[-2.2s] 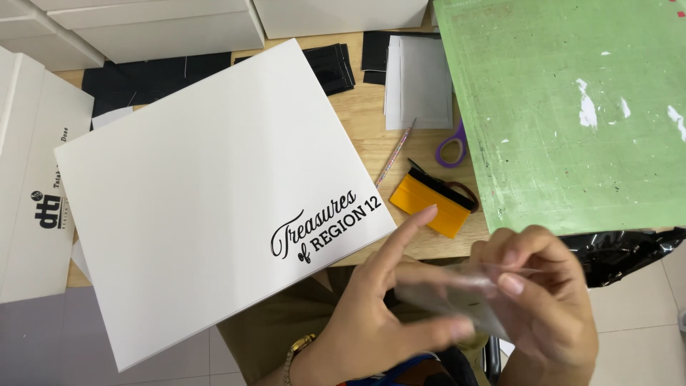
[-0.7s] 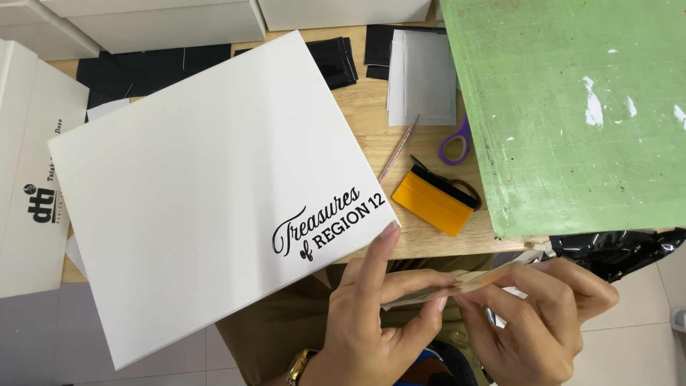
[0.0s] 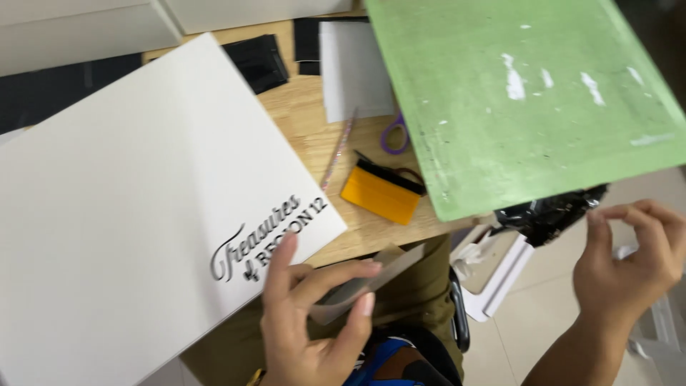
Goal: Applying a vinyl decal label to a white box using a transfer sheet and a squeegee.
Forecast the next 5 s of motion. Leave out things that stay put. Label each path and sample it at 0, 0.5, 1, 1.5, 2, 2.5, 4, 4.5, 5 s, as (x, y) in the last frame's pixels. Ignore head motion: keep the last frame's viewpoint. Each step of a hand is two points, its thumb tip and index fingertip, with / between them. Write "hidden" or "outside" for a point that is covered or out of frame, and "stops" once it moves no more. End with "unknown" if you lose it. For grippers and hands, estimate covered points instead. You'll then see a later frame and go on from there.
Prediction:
clear transfer sheet: (367, 285) (380, 276) (420, 294) (421, 292) (408, 251) hidden hidden hidden hidden
white box with Treasures of Region 12 lettering: (134, 220) (134, 220) (134, 220) (134, 220) (134, 220) (138, 226) (135, 247) stops
left hand: (367, 292)/(291, 232) (375, 285)/(303, 224) (422, 304)/(417, 317) (420, 309)/(426, 293) (364, 270)/(379, 252) (217, 307)/(191, 285) (182, 297)/(190, 257) (186, 287)/(188, 269) (199, 280)/(187, 276)
right hand: (594, 211)/(598, 218) (579, 204)/(579, 205) (559, 224)/(558, 235) (436, 254)/(434, 251) (441, 229)/(443, 240) (354, 286)/(362, 287) (277, 282)/(266, 273) (271, 282)/(265, 274) (265, 284)/(259, 275)

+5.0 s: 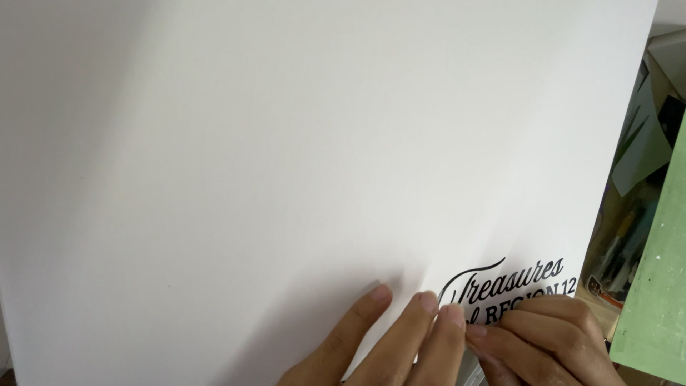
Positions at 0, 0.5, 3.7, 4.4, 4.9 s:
right hand: (473, 342)/(475, 327) (473, 342)/(474, 327) (486, 340)/(489, 327) (489, 348)/(492, 316) (473, 338)/(479, 317)

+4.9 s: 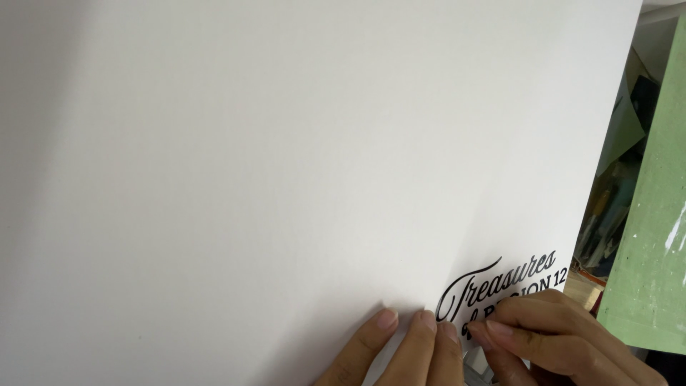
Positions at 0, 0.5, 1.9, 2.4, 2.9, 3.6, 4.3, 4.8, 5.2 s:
white box with Treasures of Region 12 lettering: (284, 147) (281, 146) (273, 143) (270, 144) (264, 141) (270, 140) (269, 138) (266, 138) (312, 181)
left hand: (459, 342)/(458, 327) (461, 344)/(456, 325) (462, 343)/(459, 327) (455, 338)/(458, 330) (479, 357)/(459, 334) (458, 346)/(459, 330) (456, 342)/(460, 329) (463, 354)/(462, 335) outside
right hand: (474, 344)/(480, 325) (475, 356)/(479, 328) (486, 337)/(470, 329) (478, 311)/(473, 327) outside (494, 348)/(468, 334) (488, 346)/(468, 334) (499, 378)/(478, 347) outside

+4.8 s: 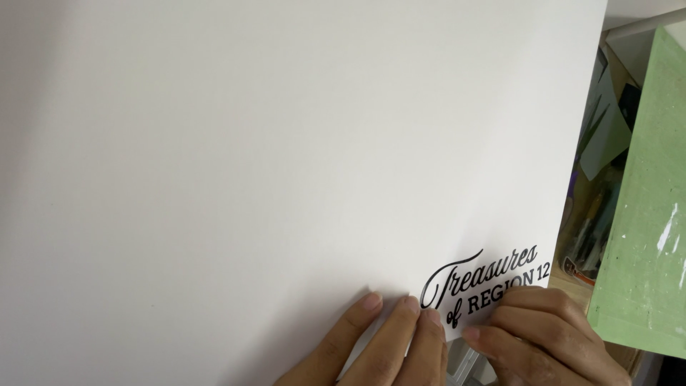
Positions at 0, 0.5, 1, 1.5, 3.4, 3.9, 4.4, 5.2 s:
white box with Treasures of Region 12 lettering: (266, 139) (301, 170) (402, 204) (440, 216) hidden (310, 152) stops
left hand: (443, 333)/(442, 315) outside outside/(507, 368) outside unknown
right hand: (480, 360)/(463, 334) outside outside outside (471, 354)/(456, 327) outside/(472, 376) (459, 345)/(461, 328) (463, 350)/(456, 332)

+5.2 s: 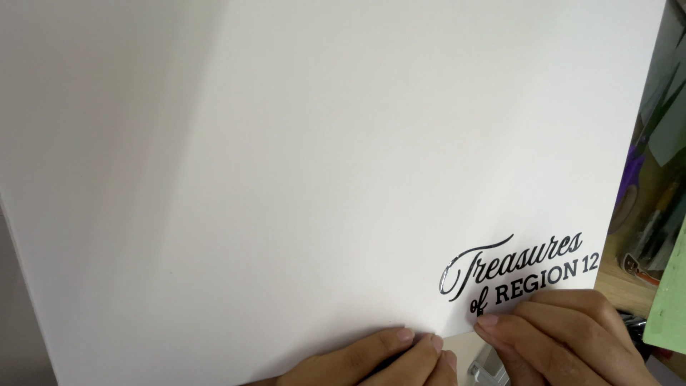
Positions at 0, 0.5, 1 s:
left hand: (438, 367)/(454, 355) (449, 366)/(456, 356) (452, 368)/(456, 358)

